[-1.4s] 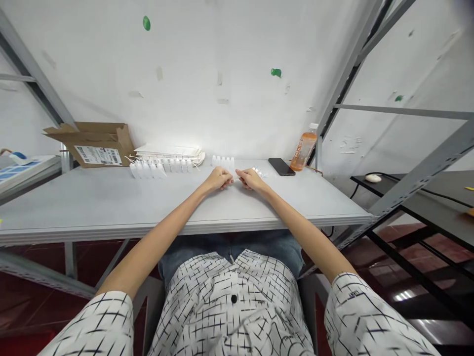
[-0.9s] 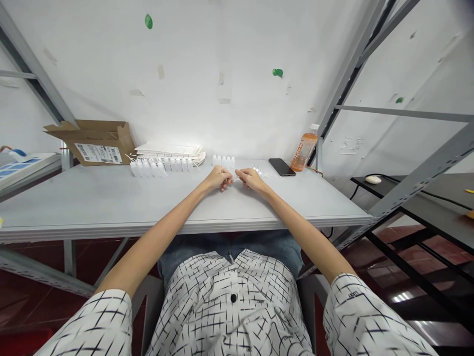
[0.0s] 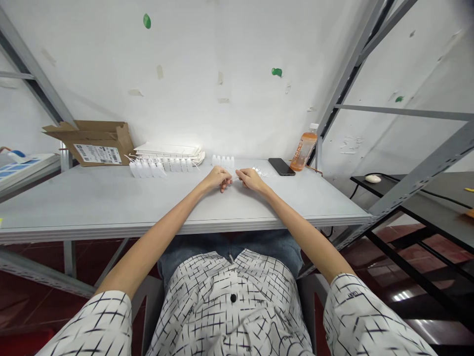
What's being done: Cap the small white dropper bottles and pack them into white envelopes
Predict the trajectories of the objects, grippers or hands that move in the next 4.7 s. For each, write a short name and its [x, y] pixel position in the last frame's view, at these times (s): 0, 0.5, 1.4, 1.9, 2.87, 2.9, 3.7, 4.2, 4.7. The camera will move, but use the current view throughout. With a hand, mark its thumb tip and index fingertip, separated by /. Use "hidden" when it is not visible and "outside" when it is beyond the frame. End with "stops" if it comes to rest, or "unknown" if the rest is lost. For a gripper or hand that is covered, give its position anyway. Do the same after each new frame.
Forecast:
left hand: [232, 178]/[230, 182] [231, 179]/[230, 184] [238, 168]/[229, 175] [233, 171]/[229, 166] [237, 177]/[232, 175] stops
right hand: [236, 170]/[242, 180] [234, 170]/[244, 179] [234, 171]/[236, 174] [242, 161]/[240, 166] [242, 168]/[244, 165] [242, 168]/[244, 166] [238, 167]/[241, 167] stops

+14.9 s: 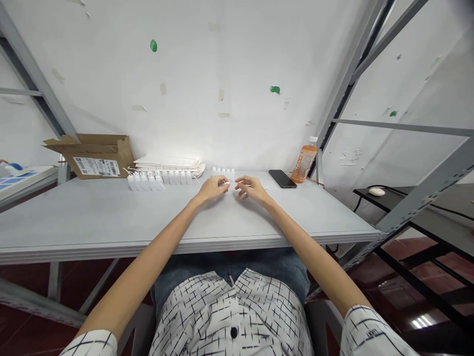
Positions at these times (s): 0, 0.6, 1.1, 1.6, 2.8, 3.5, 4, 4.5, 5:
small white dropper bottle with cap: [224, 185] [204, 174] [167, 175] [167, 182] hidden [165, 182] stops
small white dropper bottle: [214, 172] [214, 172] [214, 172] [214, 172] [214, 172] [215, 173] [217, 176] [217, 182] [218, 183]
left hand: [229, 185]/[230, 186] [210, 173]/[209, 174] [174, 172]/[172, 171] [171, 179]/[170, 178] [188, 166]/[190, 163] [211, 175]/[215, 169] [213, 178]/[214, 175] [218, 187]/[217, 185] [221, 186]/[216, 188]
right hand: [237, 185]/[235, 183] [237, 185]/[236, 185] [238, 187]/[237, 189] [238, 188]/[237, 191] [240, 190]/[238, 194] [242, 191]/[237, 195] [266, 171]/[262, 168] [270, 176]/[266, 176] [268, 185]/[267, 184]

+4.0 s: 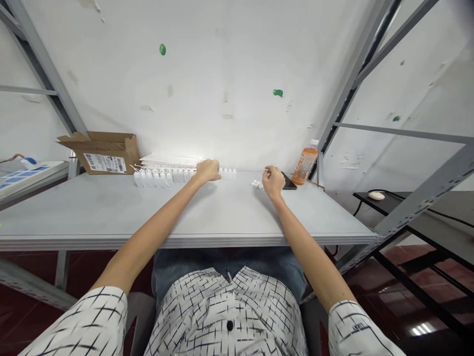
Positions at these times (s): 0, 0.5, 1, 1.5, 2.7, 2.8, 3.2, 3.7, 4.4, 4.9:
small white dropper bottle: [218, 175] [219, 181] [219, 182] [219, 180] [222, 186] stops
small white dropper cap: hidden hidden hidden [270, 177] [228, 180] [227, 180] [226, 180] [226, 180] [226, 183] [226, 184]
left hand: [215, 177]/[216, 174] [219, 186]/[218, 184] [223, 185]/[218, 186] [224, 184]/[220, 186] [229, 190]/[219, 192] [229, 190]/[219, 192] [228, 190]/[217, 192] [227, 190]/[219, 193] stops
right hand: [266, 172]/[263, 169] [270, 177]/[267, 177] [268, 186]/[267, 185] [268, 173]/[268, 175] [227, 179]/[230, 178] [227, 180]/[229, 178] [226, 179]/[227, 179] [226, 183]/[226, 180] stops

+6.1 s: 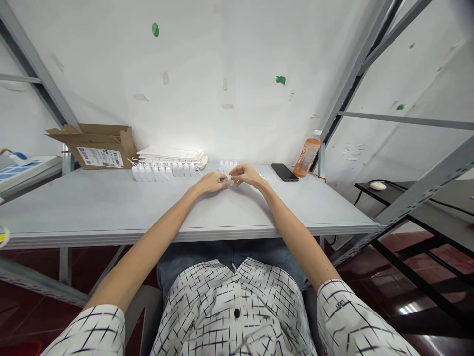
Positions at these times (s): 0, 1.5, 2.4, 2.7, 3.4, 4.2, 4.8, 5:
small white dropper bottle: [225, 182] [225, 177] [223, 178] [225, 178] [225, 173] stops
left hand: [229, 184]/[224, 187] [229, 174]/[227, 180] [225, 174]/[224, 181] [227, 174]/[226, 182] [228, 174]/[230, 172] [230, 173]/[230, 172] [232, 174]/[231, 169] [231, 171]/[231, 166]
right hand: [229, 180]/[230, 176] [229, 176]/[231, 176] [224, 176]/[230, 177] [226, 176]/[232, 175] [230, 170]/[234, 169] stops

